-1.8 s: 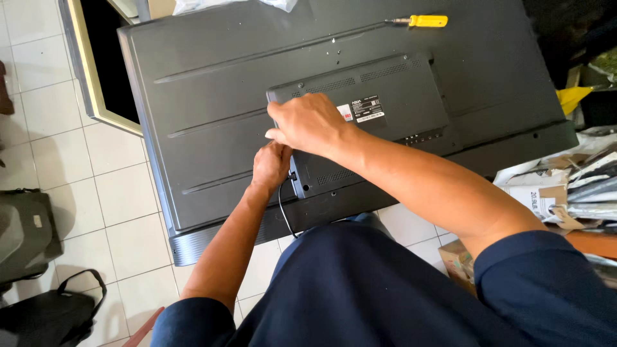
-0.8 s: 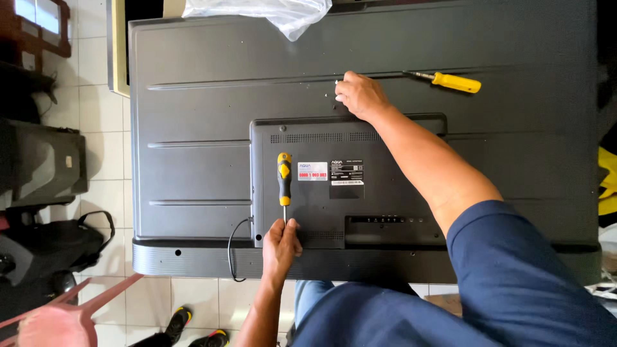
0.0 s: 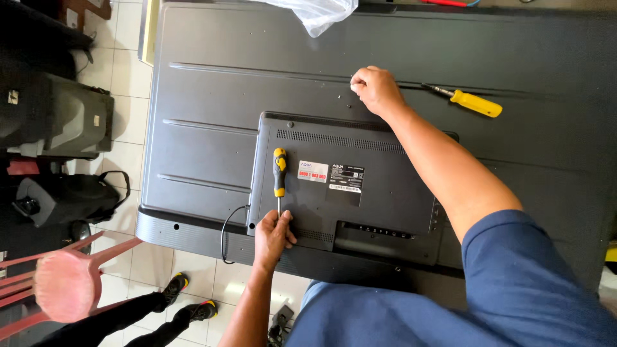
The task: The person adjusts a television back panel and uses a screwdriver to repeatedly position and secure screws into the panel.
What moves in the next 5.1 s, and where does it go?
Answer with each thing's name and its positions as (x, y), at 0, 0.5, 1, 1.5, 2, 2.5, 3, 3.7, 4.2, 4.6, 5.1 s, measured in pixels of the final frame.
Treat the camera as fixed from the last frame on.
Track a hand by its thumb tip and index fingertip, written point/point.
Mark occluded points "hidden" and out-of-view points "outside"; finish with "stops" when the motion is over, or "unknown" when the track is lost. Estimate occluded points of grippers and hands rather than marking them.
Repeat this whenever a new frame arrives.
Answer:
yellow and black screwdriver: (280, 183) (281, 180) (281, 180) (279, 181) (316, 193) (269, 239) (208, 271) outside outside outside outside
left hand: (287, 211)/(291, 219) (288, 210)/(291, 218) (290, 210)/(285, 226) (289, 210)/(281, 227) (317, 228)/(311, 236) (275, 208)/(283, 223) (250, 216)/(250, 237) (299, 288)/(293, 301) (339, 288)/(338, 296) (360, 292)/(357, 289) (390, 282)/(395, 294)
right hand: (352, 86)/(354, 87) (345, 92)/(346, 92) (347, 96)/(345, 96) (357, 92)/(354, 92) (305, 168)/(308, 171) (248, 249)/(253, 238) (204, 276)/(207, 244) outside/(326, 346) outside outside outside

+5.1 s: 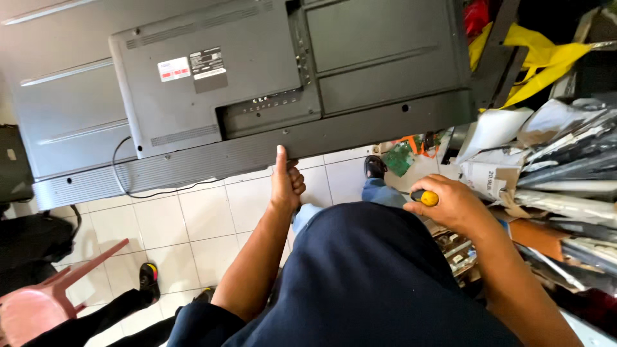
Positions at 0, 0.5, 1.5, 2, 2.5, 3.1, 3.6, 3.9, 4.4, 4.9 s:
yellow and black screwdriver: (422, 197) (494, 161) (584, 77) (539, 146) (534, 142) outside outside outside (531, 75) (522, 76)
small screw: hidden hidden hidden hidden hidden (475, 105) (530, 120) (514, 122) hidden hidden
left hand: (280, 146)/(297, 162) (289, 144)/(307, 159) (357, 91)/(366, 85) (315, 47)/(332, 31) (325, 45)/(325, 46) (475, 103)/(472, 102) (530, 126)/(535, 98) (516, 124)/(525, 102) (484, 99)/(474, 99) (480, 98)/(469, 99)
right hand: (405, 207)/(411, 191) (481, 167)/(483, 158) (594, 87)/(605, 61) (544, 150)/(567, 134) (555, 151)/(587, 137) outside outside outside (552, 84)/(569, 61) (539, 85)/(554, 63)

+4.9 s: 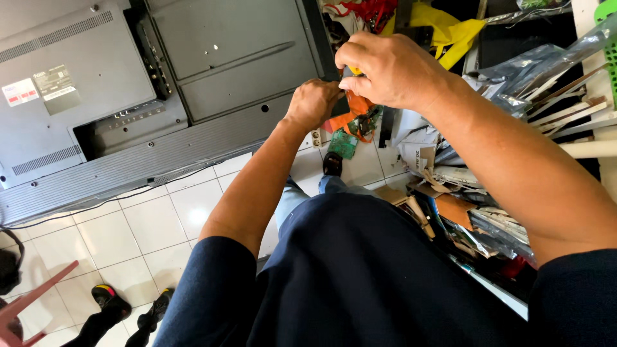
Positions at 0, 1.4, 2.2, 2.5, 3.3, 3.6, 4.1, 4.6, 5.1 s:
yellow and black screwdriver: (353, 72) (336, 83) (329, 76) (340, 68) (353, 85) (352, 84) (353, 86) (358, 80) (356, 85)
left hand: (340, 93)/(333, 95) (338, 98)/(334, 100) (340, 96)/(331, 96) (343, 96)/(337, 93) (350, 93)/(345, 97) (350, 90)/(346, 87) (344, 91)/(339, 95) (346, 91)/(343, 92) (336, 101)/(333, 96)
right hand: (345, 85)/(345, 64) (318, 99)/(321, 79) (308, 96)/(311, 70) (325, 89)/(323, 64) (349, 94)/(363, 82) (348, 80)/(363, 73) (362, 89)/(360, 82) (370, 87)/(353, 71) (346, 98)/(349, 72)

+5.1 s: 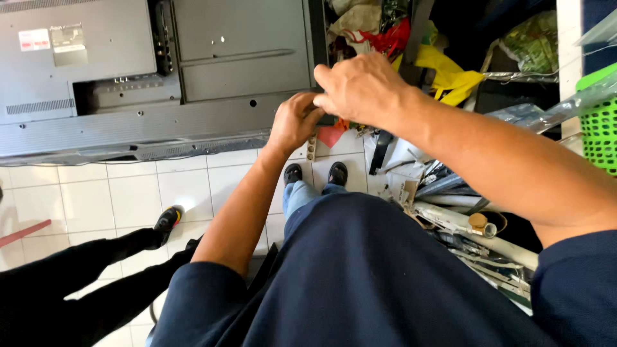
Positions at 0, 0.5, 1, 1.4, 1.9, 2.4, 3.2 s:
yellow and black screwdriver: (336, 96) (332, 100) (327, 107) (309, 97) (323, 126) (299, 137) (262, 47)
small screw: hidden hidden hidden hidden (193, 53) (209, 55) (213, 82)
left hand: (319, 110)/(318, 105) (207, 160)/(221, 160) (179, 129)/(193, 131) (185, 129)/(189, 132) (194, 143)/(201, 149) (216, 63)/(214, 61) (218, 94)/(214, 81)
right hand: (323, 105)/(329, 82) (327, 105)/(340, 88) (332, 115)/(328, 113) (316, 102)/(310, 103) (333, 125)/(346, 106) (304, 136)/(324, 130) (276, 44)/(301, 24)

